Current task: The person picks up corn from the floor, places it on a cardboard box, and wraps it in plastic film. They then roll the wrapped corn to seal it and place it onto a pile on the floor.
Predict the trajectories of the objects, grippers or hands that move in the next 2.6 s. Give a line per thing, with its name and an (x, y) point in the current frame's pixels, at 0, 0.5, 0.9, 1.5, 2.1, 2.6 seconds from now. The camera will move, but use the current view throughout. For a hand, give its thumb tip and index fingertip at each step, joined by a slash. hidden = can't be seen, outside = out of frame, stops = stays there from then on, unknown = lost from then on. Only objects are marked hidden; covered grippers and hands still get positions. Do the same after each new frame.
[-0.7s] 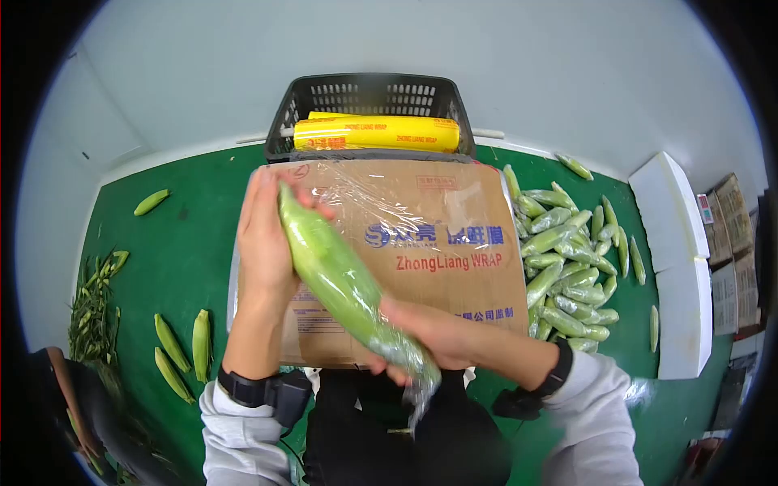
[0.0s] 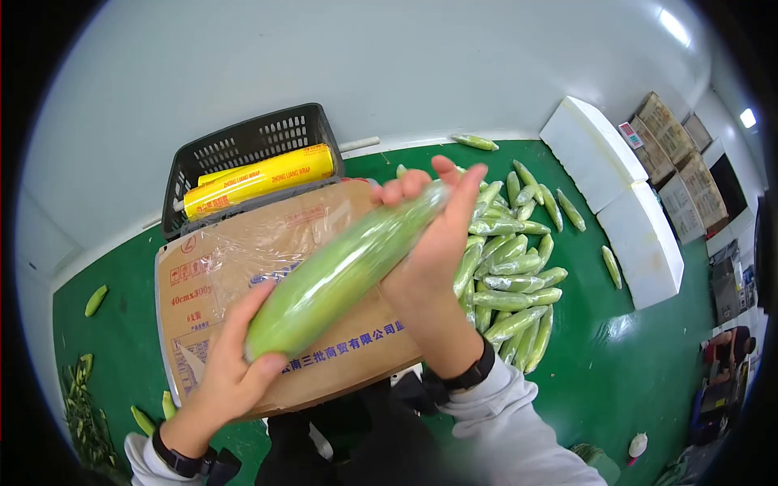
film-wrapped ear of corn: (346, 270) (495, 230) (463, 217) hidden hidden hidden
green ear of corn: (169, 406) (169, 406) (169, 406) (175, 404) (215, 385) (252, 353)
clear plastic film sheet: (267, 247) (267, 247) (275, 256) (304, 317) (288, 312) (279, 301)
left hand: (288, 349)/(269, 278) (245, 362)/(234, 327) (199, 306)/(193, 298) (196, 418)/(174, 415) (226, 416)/(201, 369) (263, 400)/(253, 376)
right hand: (479, 178)/(422, 167) (508, 225)/(499, 224) (354, 268)/(356, 262) (395, 362)/(395, 361) (390, 370)/(392, 367) (290, 339)/(283, 312)

